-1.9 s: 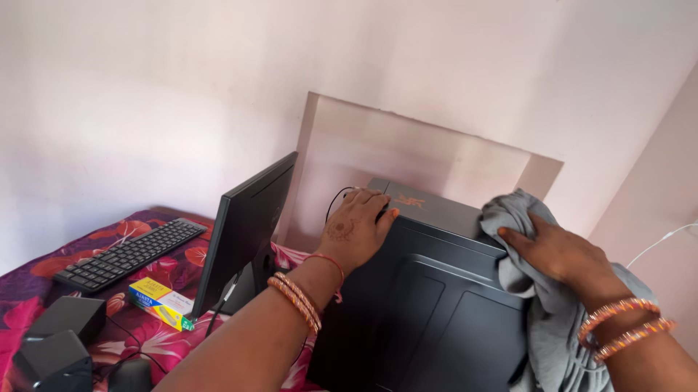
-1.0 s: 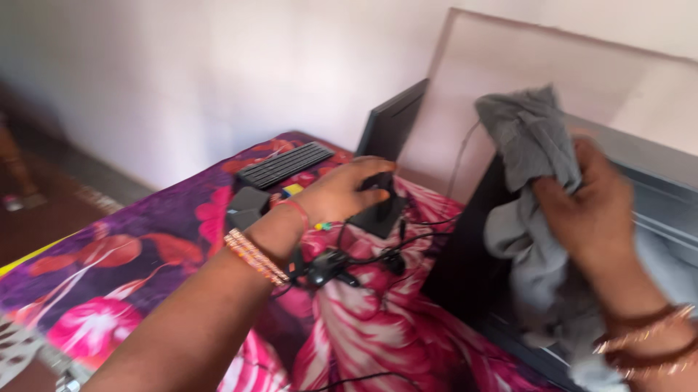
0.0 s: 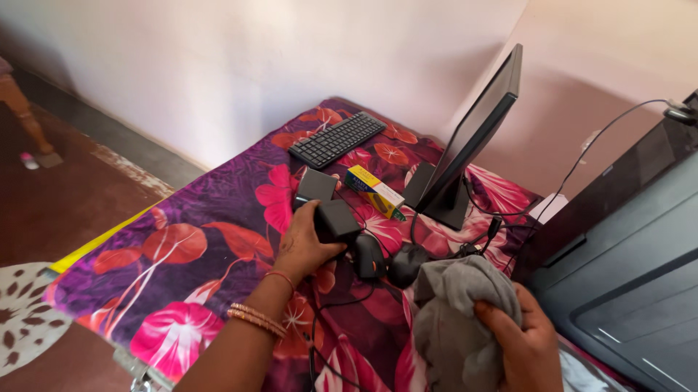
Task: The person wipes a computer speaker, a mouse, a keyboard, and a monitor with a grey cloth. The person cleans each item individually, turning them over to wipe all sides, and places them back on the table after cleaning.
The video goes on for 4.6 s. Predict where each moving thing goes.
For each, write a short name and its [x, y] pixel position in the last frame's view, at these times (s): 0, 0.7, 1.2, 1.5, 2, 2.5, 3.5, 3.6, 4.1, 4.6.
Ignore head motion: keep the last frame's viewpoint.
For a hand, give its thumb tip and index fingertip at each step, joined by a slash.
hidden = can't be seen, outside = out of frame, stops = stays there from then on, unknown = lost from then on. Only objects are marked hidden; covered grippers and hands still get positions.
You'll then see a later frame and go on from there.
grey cloth: [460, 316] [384, 199] [357, 184] [364, 181] [348, 195] [323, 203] [343, 197] [346, 196] [365, 186] [385, 185]
small black computer speaker: [336, 221] [349, 188] [328, 175] [335, 184] [339, 179] [321, 169] [318, 176] [324, 176] [338, 174] [347, 179]
left hand: [342, 247]/[316, 201] [355, 224]/[346, 176] [314, 175]/[317, 159] [318, 175]/[336, 167] [318, 178]/[341, 177] [284, 174]/[312, 165] [292, 174]/[322, 163] [298, 172]/[329, 164] [311, 176]/[338, 174] [326, 178]/[343, 174]
right hand: [484, 304]/[481, 282] [376, 204]/[385, 189] [350, 190]/[368, 183] [359, 183]/[374, 173] [345, 202]/[357, 188] [325, 221]/[331, 201] [340, 211]/[353, 192] [345, 211]/[356, 193] [356, 194]/[376, 184] [376, 186]/[395, 177]

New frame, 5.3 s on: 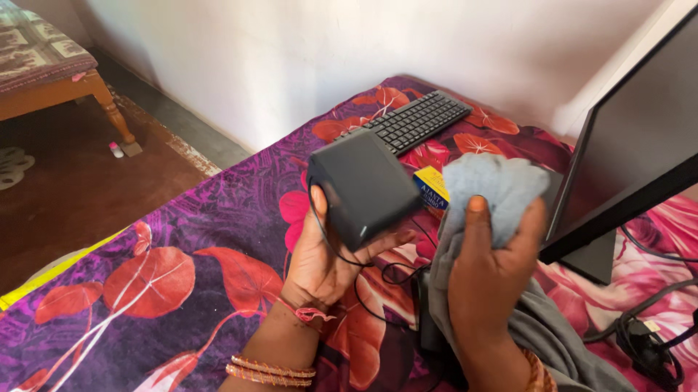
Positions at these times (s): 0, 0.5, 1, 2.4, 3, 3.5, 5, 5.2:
grey cloth: [491, 196] [441, 202] [420, 215] [466, 204] [384, 231] [452, 217] [404, 220] [392, 236]
small black computer speaker: [365, 187] [389, 228] [378, 199] [405, 218] [365, 176] [394, 219] [355, 169] [351, 170]
left hand: [308, 190]/[367, 169] [363, 201]/[393, 190] [349, 194]/[381, 173] [378, 219]/[386, 180] [343, 195]/[347, 166] [395, 238]/[398, 186] [373, 212]/[341, 165] [366, 208]/[333, 162]
right hand: [477, 199]/[499, 180] [430, 212]/[473, 196] [402, 220]/[448, 194] [450, 210]/[483, 188] [382, 261]/[391, 229] [436, 223]/[465, 203] [395, 245]/[408, 206] [390, 250]/[395, 229]

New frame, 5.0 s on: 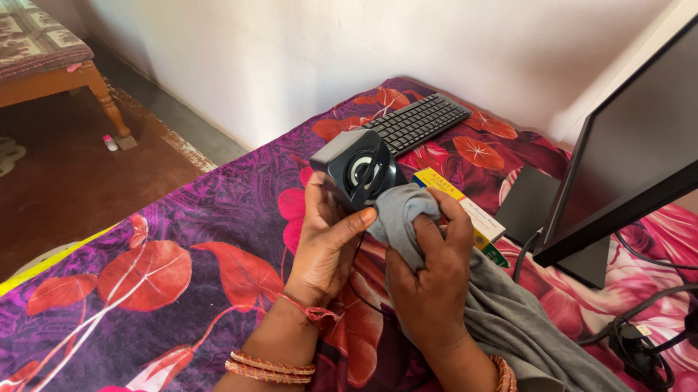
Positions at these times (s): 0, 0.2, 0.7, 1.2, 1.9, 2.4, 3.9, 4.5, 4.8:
grey cloth: [404, 221] [391, 236] [398, 223] [393, 234] [391, 238] [395, 226] [387, 245] [397, 231] [437, 220]
small black computer speaker: [356, 170] [352, 171] [350, 174] [352, 174] [353, 175] [365, 168] [375, 186] [376, 183] [359, 188]
left hand: [373, 213]/[342, 166] [366, 208]/[334, 162] [363, 209]/[330, 156] [365, 213]/[330, 159] [369, 212]/[334, 169] [357, 203]/[340, 154] [367, 209]/[353, 165] [381, 222]/[356, 164] [339, 199]/[341, 170]
right hand: [394, 246]/[408, 208] [388, 251]/[394, 230] [398, 254]/[403, 222] [400, 253]/[399, 230] [391, 254]/[390, 237] [387, 247]/[410, 200] [385, 258]/[401, 214] [370, 253]/[407, 203] [441, 226]/[481, 206]

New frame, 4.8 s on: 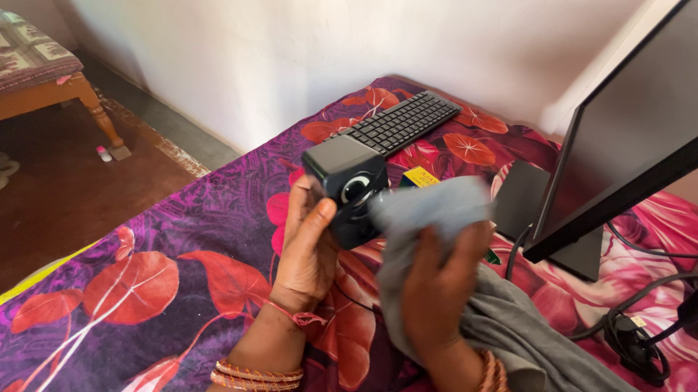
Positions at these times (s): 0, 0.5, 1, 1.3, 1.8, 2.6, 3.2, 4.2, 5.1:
grey cloth: [428, 218] [385, 221] [353, 242] [446, 225] [450, 217] [342, 245] [366, 237] [398, 204] [384, 221]
small black computer speaker: [347, 188] [348, 207] [350, 193] [379, 239] [383, 229] [353, 182] [370, 189] [355, 196] [343, 224]
left hand: [327, 200]/[329, 171] [301, 186]/[349, 179] [302, 182]/[359, 187] [351, 198]/[386, 195] [350, 196]/[363, 206] [305, 183]/[358, 189] [333, 193]/[372, 198] [309, 184]/[350, 181] [339, 200]/[342, 187]
right hand: [431, 225]/[471, 203] [370, 245]/[389, 199] [344, 269]/[351, 223] [437, 233]/[460, 192] [435, 221]/[445, 196] [342, 279]/[343, 263] [362, 257]/[381, 251] [379, 237]/[403, 190] [373, 268]/[375, 247]

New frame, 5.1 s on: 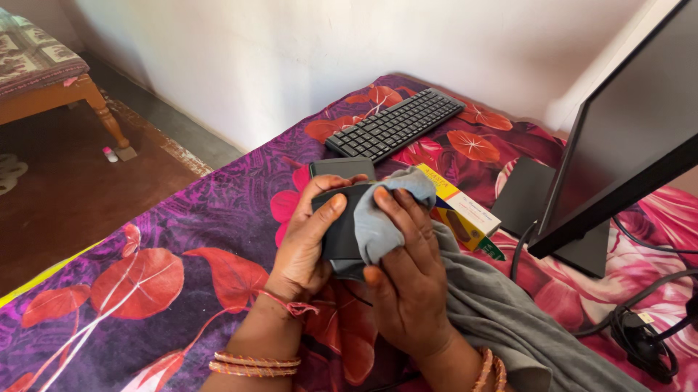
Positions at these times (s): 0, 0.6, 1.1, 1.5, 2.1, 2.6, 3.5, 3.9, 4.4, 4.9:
grey cloth: [384, 220] [400, 220] [445, 214] [423, 222] [421, 212] [381, 214] [422, 221] [368, 222] [414, 216] [353, 235]
small black computer speaker: [344, 223] [354, 210] [399, 206] [387, 199] [366, 194] [341, 182] [376, 182] [350, 184] [371, 206] [344, 177]
left hand: [340, 199]/[343, 186] [311, 185]/[325, 180] [407, 241]/[358, 159] [384, 232]/[364, 169] [340, 188]/[376, 191] [309, 182]/[360, 174] [335, 182]/[335, 160] [320, 181]/[339, 167] [334, 189]/[368, 184] [299, 180]/[347, 176]
right hand: [372, 266]/[375, 246] [401, 237]/[398, 207] [457, 217]/[444, 188] [437, 215]/[421, 205] [411, 219]/[418, 180] [341, 268]/[382, 201] [426, 228]/[428, 186] [355, 263]/[368, 251] [407, 231]/[422, 182] [346, 273]/[345, 237]

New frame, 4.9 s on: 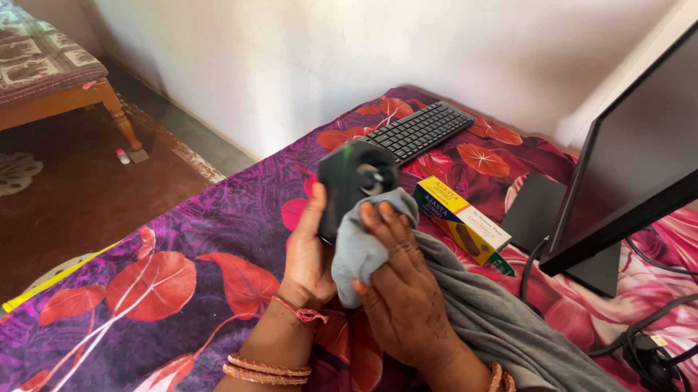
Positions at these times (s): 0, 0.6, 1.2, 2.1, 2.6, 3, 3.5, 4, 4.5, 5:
grey cloth: [365, 242] [437, 255] [433, 259] [421, 253] [411, 259] [548, 308] outside outside outside outside
small black computer speaker: [358, 185] [420, 214] [427, 213] [425, 205] [413, 194] [416, 224] stops
small black computer speaker: [341, 189] [341, 189] [362, 201] [341, 202] [298, 190] [264, 199] hidden hidden hidden outside
left hand: [313, 187]/[360, 185] [369, 213]/[365, 189] [357, 243]/[335, 180] [359, 233]/[328, 179] [338, 218]/[309, 178] [325, 229]/[292, 187] [257, 359]/[308, 355] outside outside [234, 371]/[288, 388]
right hand: [358, 279]/[358, 243] [424, 228]/[462, 198] [435, 221]/[480, 202] [432, 224]/[473, 199] [427, 219]/[463, 186] [656, 306]/outside outside outside/[366, 379] outside outside

